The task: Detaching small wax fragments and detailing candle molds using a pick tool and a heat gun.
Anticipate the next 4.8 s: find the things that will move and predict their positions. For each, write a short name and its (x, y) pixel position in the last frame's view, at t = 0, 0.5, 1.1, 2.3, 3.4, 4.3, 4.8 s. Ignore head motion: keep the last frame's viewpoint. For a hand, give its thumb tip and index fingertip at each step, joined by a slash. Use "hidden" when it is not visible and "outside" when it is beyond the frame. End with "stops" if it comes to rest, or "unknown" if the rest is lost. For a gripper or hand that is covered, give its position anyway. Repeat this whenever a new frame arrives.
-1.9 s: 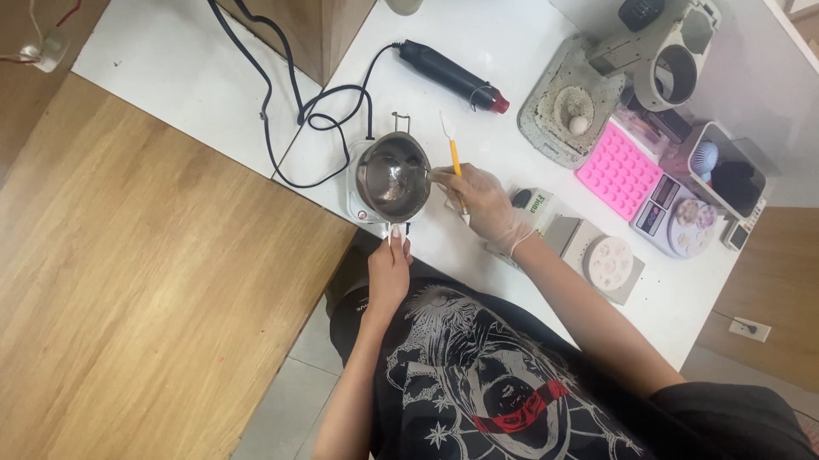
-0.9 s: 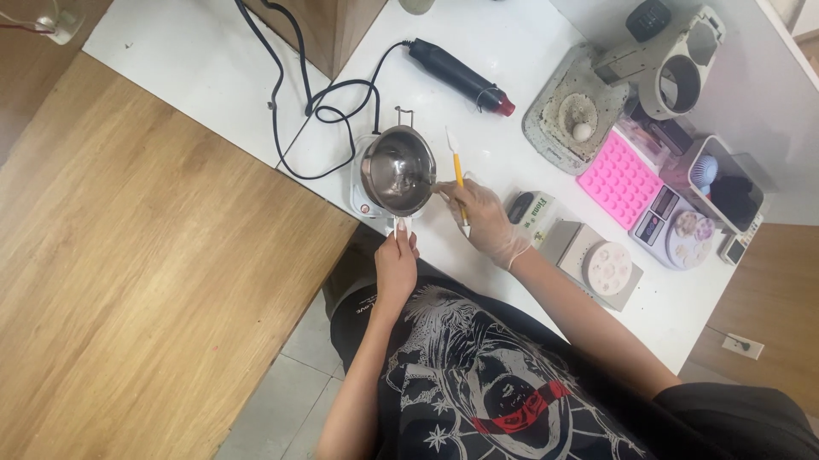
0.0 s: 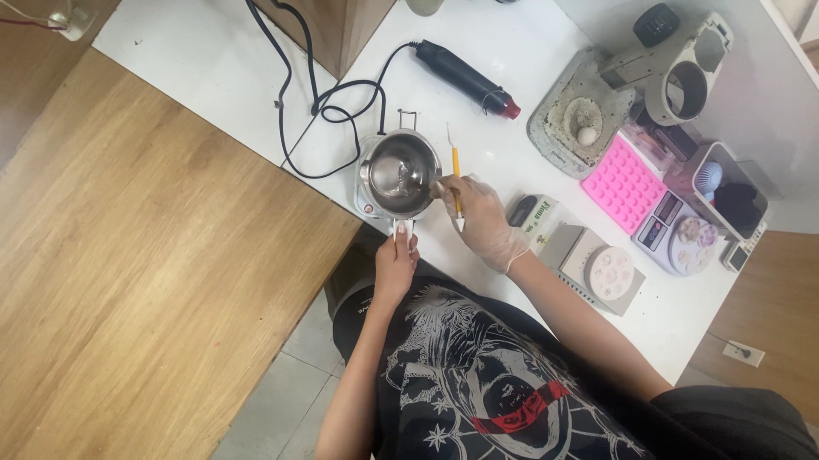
small gold spoon: (427, 183) (425, 181) (436, 163) (421, 186) (421, 189) (432, 164) (437, 177)
yellow pick tool with white tips: (457, 174) (458, 168) (469, 149) (439, 166) (436, 172) (459, 143) (460, 158)
right hand: (444, 195)/(438, 184) (439, 186)/(432, 177) (458, 168)/(450, 161) (440, 190)/(430, 180) (440, 200)/(428, 186) (450, 167)/(445, 160) (457, 182)/(450, 173)

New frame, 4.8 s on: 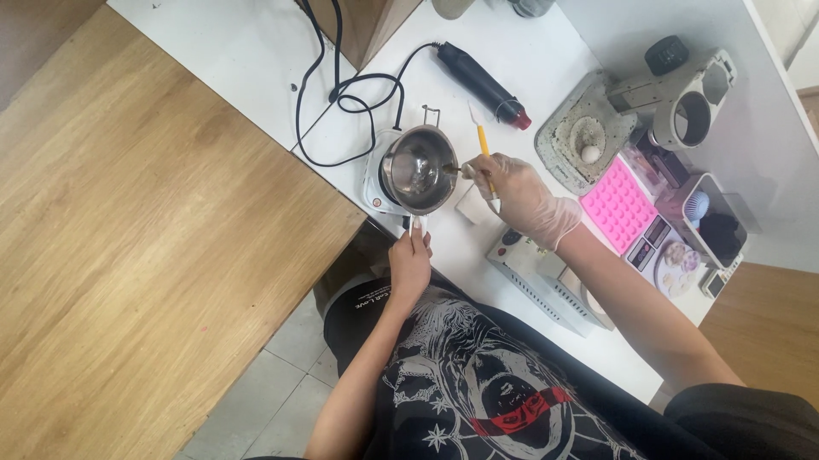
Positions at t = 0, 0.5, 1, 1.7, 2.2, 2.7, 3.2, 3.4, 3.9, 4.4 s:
steel melting pot with white handle: (420, 169) (419, 170) (421, 168) (419, 168) (410, 167) (411, 162) (404, 154) stops
small gold spoon: (459, 170) (448, 183) (454, 169) (446, 182) (481, 147) (493, 164) (506, 172) (523, 149) (472, 141) (483, 157)
yellow pick tool with white tips: (485, 153) (473, 165) (473, 153) (470, 163) (522, 133) (532, 165) (541, 184) (557, 157) (500, 134) (525, 146)
left hand: (418, 222)/(428, 246) (418, 222)/(429, 246) (418, 222)/(429, 242) (418, 220)/(430, 242) (413, 222)/(426, 244) (407, 212)/(417, 238) (402, 207)/(411, 234) stops
right hand: (479, 177)/(473, 167) (473, 188)/(463, 180) (474, 186)/(464, 171) (468, 186)/(459, 175) (505, 145)/(486, 147) (526, 164)/(504, 166) (546, 176)/(521, 177) (564, 151)/(533, 150) (490, 157)/(481, 138) (514, 174)/(508, 163)

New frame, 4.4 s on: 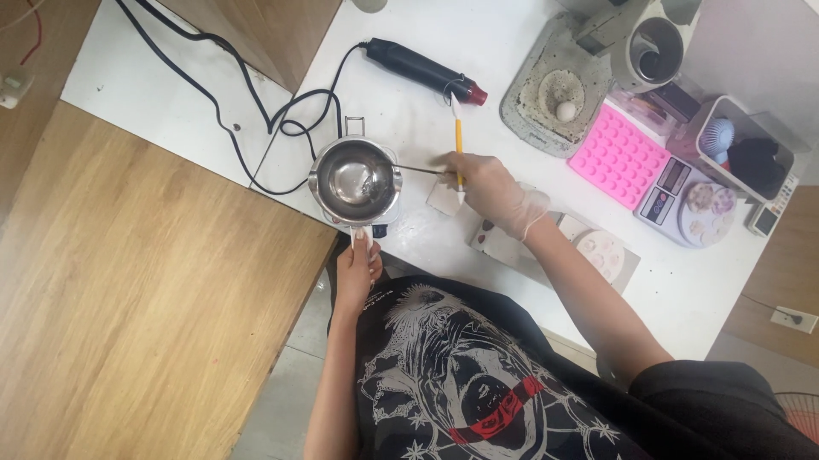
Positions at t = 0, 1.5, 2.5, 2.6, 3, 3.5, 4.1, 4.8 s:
steel melting pot with white handle: (354, 180) (375, 182) (355, 181) (356, 182) (354, 184) (339, 172) (363, 159) (363, 159)
small gold spoon: (417, 169) (407, 190) (403, 168) (396, 183) (397, 162) (372, 163) stops
yellow pick tool with white tips: (459, 146) (420, 160) (412, 153) (409, 162) (407, 149) (451, 130) (427, 238) (419, 168)
left hand: (361, 234)/(375, 255) (373, 232)/(390, 256) (368, 233)/(383, 256) (368, 233)/(384, 256) (367, 234)/(381, 256) (349, 223)/(369, 247) (339, 225)/(348, 225) (334, 231)/(344, 232)
right hand: (457, 177)/(445, 168) (432, 182)/(416, 182) (417, 179)/(413, 171) (415, 192)/(415, 188) (403, 173)/(391, 163) (421, 155)/(419, 144) (421, 256)/(419, 239) (400, 177)/(408, 176)

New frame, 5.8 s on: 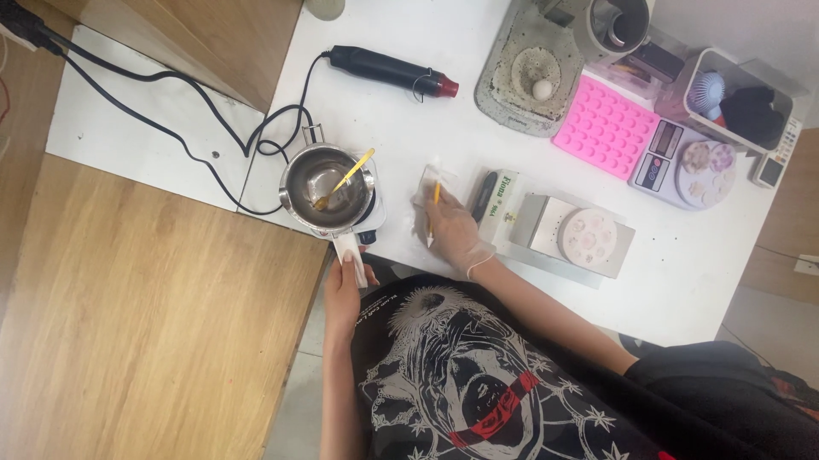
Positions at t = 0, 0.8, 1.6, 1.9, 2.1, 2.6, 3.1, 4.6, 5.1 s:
yellow pick tool with white tips: (435, 203) (402, 186) (398, 201) (400, 201) (420, 193) (400, 210) (404, 198) (419, 163) (368, 165)
right hand: (429, 225)/(424, 204) (381, 202)/(389, 200) (400, 220)/(400, 215) (403, 221)/(397, 213) (405, 213)/(414, 211) (402, 224)/(402, 220) (379, 214)/(391, 214) (406, 152)/(404, 171) (354, 172)/(352, 166)

